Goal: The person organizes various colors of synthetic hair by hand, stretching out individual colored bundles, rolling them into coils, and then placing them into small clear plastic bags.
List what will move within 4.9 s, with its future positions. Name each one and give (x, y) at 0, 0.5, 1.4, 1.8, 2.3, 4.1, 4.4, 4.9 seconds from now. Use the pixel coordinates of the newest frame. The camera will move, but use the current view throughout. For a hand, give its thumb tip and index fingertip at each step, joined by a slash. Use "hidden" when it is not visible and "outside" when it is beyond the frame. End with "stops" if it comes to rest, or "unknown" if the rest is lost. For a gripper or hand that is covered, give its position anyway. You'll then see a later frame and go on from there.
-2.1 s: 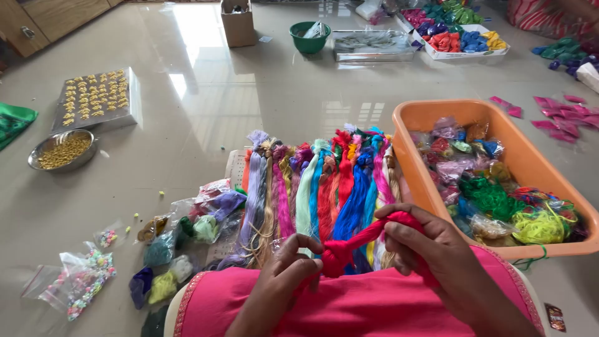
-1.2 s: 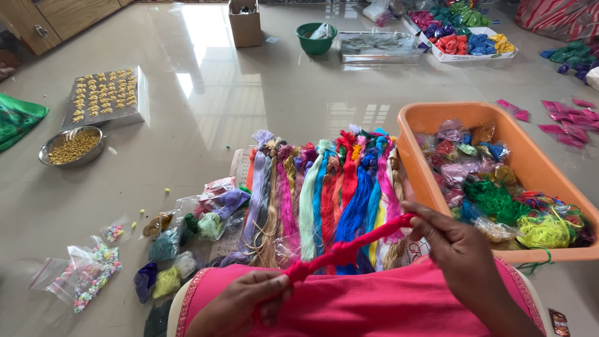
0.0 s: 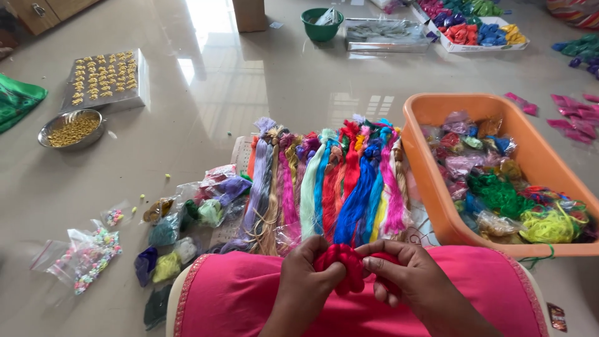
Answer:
red synthetic hair bundle: (344, 265) (347, 259) (343, 253) (345, 253) (301, 253) (400, 210) (372, 234) (370, 230)
small clear plastic bag: hidden hidden hidden hidden hidden hidden (295, 192) (334, 205)
left hand: (341, 262)/(339, 257) (338, 253)/(337, 248) (315, 233)/(315, 232) (319, 242)/(330, 256) (301, 238)/(303, 239) (92, 299)/(91, 293) (242, 191)/(271, 189) (304, 207)/(322, 202)
right hand: (370, 260)/(358, 257) (366, 267)/(350, 253) (357, 269)/(359, 244) (371, 257)/(375, 237) (329, 291)/(319, 267) (407, 189)/(395, 192) (370, 214)/(360, 218) (365, 205)/(355, 207)

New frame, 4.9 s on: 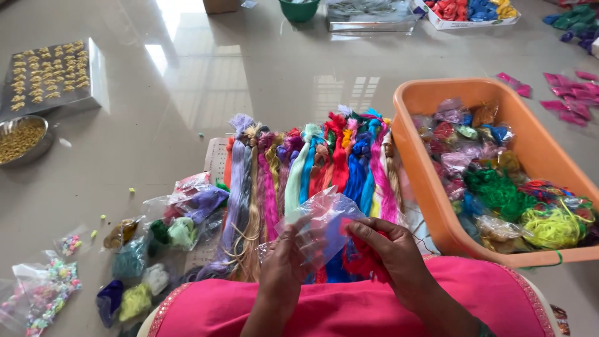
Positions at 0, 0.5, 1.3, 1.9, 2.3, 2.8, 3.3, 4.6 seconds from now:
red synthetic hair bundle: (365, 255) (370, 248) (339, 259) (335, 263) (353, 270) (342, 275) (346, 270) (338, 254)
small clear plastic bag: (323, 225) (327, 224) (299, 236) (293, 239) (316, 236) (306, 240) (313, 228) (292, 236)
left hand: (287, 228)/(308, 219) (301, 237)/(299, 215) (317, 240)/(311, 243) (320, 240)/(309, 252) (310, 237)/(302, 245) (311, 239)/(303, 239) (314, 239)/(307, 227) (303, 249)/(303, 219)
right hand: (359, 225)/(347, 226) (369, 218)/(358, 219) (321, 259)/(323, 250) (320, 268)/(317, 264) (342, 238)/(335, 247) (332, 246)/(328, 252) (336, 238)/(329, 247) (350, 236)/(333, 224)

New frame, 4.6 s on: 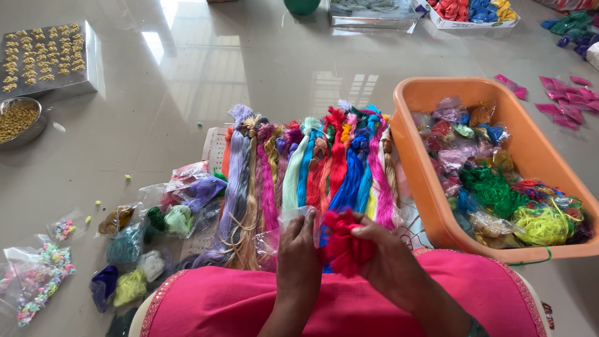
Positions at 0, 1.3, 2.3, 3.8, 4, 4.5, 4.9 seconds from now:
red synthetic hair bundle: (344, 243) (346, 243) hidden hidden (102, 317) hidden hidden
small clear plastic bag: (298, 225) (309, 241) (322, 231) hidden (101, 313) hidden hidden
left hand: (308, 239)/(310, 209) (339, 256)/(327, 222) (337, 258)/(342, 226) (119, 287)/(103, 274) (201, 227)/(188, 205) (274, 222)/(273, 207) (289, 213)/(288, 200)
right hand: (357, 226)/(340, 214) (334, 240)/(342, 229) (341, 240)/(347, 230) (344, 237)/(342, 229) (341, 237)/(339, 230) (343, 221)/(341, 217) (316, 146)/(312, 147)

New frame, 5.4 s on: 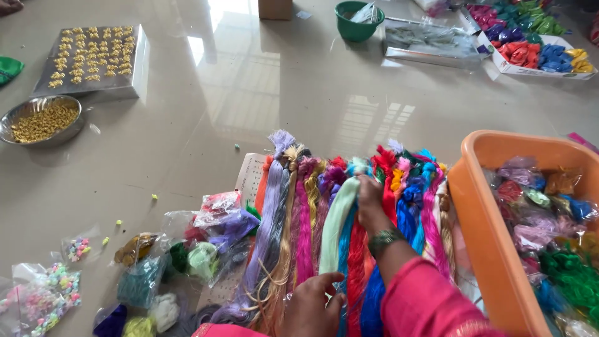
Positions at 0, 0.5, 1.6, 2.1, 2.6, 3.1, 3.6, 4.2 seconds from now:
mint green synthetic hair bundle: (335, 223) (363, 260) outside outside outside (449, 310) outside (421, 283)
left hand: (342, 298)/(342, 275) (324, 274)/(328, 265) outside outside outside/(420, 336) (360, 297)/(350, 273) (458, 324)/(427, 221) (328, 302)/(319, 280)
right hand: (359, 179)/(355, 178) (404, 199)/(384, 198) (523, 336)/(492, 326) outside/(457, 319) outside (559, 310)/(521, 275) outside/(432, 334) (591, 297)/(544, 273)

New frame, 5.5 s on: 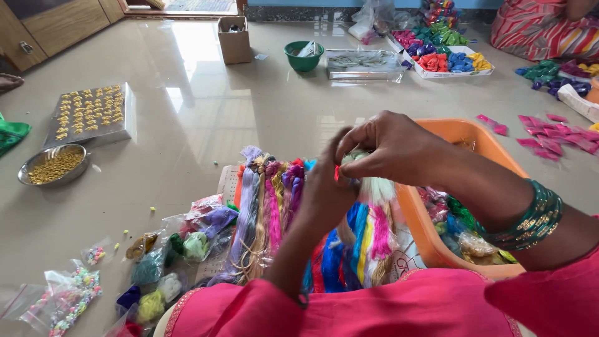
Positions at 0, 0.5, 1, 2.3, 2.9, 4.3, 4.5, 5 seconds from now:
mint green synthetic hair bundle: (367, 180) (359, 190) (373, 182) (378, 290) (374, 269) (366, 213) (367, 208) (367, 204)
left hand: (357, 186)/(341, 134) (310, 249)/(308, 246) (370, 194)/(358, 147) (342, 284)/(339, 300) (302, 270)/(304, 285) (342, 248)/(347, 257) (307, 256)/(310, 272) (270, 249)/(269, 267)
right hand: (349, 171)/(343, 162) (399, 139)/(388, 133) (358, 173)/(350, 163) (424, 304)/(414, 261) (446, 275)/(442, 269) (395, 194)/(390, 186) (428, 172)/(418, 158) (478, 170)/(461, 154)

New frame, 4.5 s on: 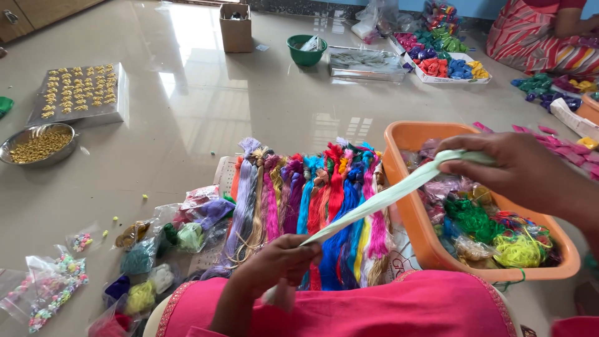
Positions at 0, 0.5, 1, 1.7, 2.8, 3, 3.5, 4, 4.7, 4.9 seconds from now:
mint green synthetic hair bundle: (379, 201) (378, 197) (332, 269) (328, 230) (315, 226) (316, 227) (319, 229) (323, 231) (316, 229) (314, 228)
left hand: (315, 246)/(317, 261) (278, 237)/(276, 254) (240, 208)/(254, 204) (311, 228)/(330, 247) (315, 227)/(321, 237) (318, 231)/(323, 241) (319, 232)/(325, 237) (322, 236)/(329, 244) (318, 232)/(320, 236) (318, 232)/(320, 235)
right hand: (445, 170)/(434, 155) (491, 171)/(475, 153) (441, 306)/(457, 317) (338, 192)/(337, 185) (332, 234)/(330, 223) (329, 237)/(332, 229) (330, 235)/(333, 229) (342, 225)/(344, 218) (329, 234)/(331, 226) (328, 237)/(328, 233)

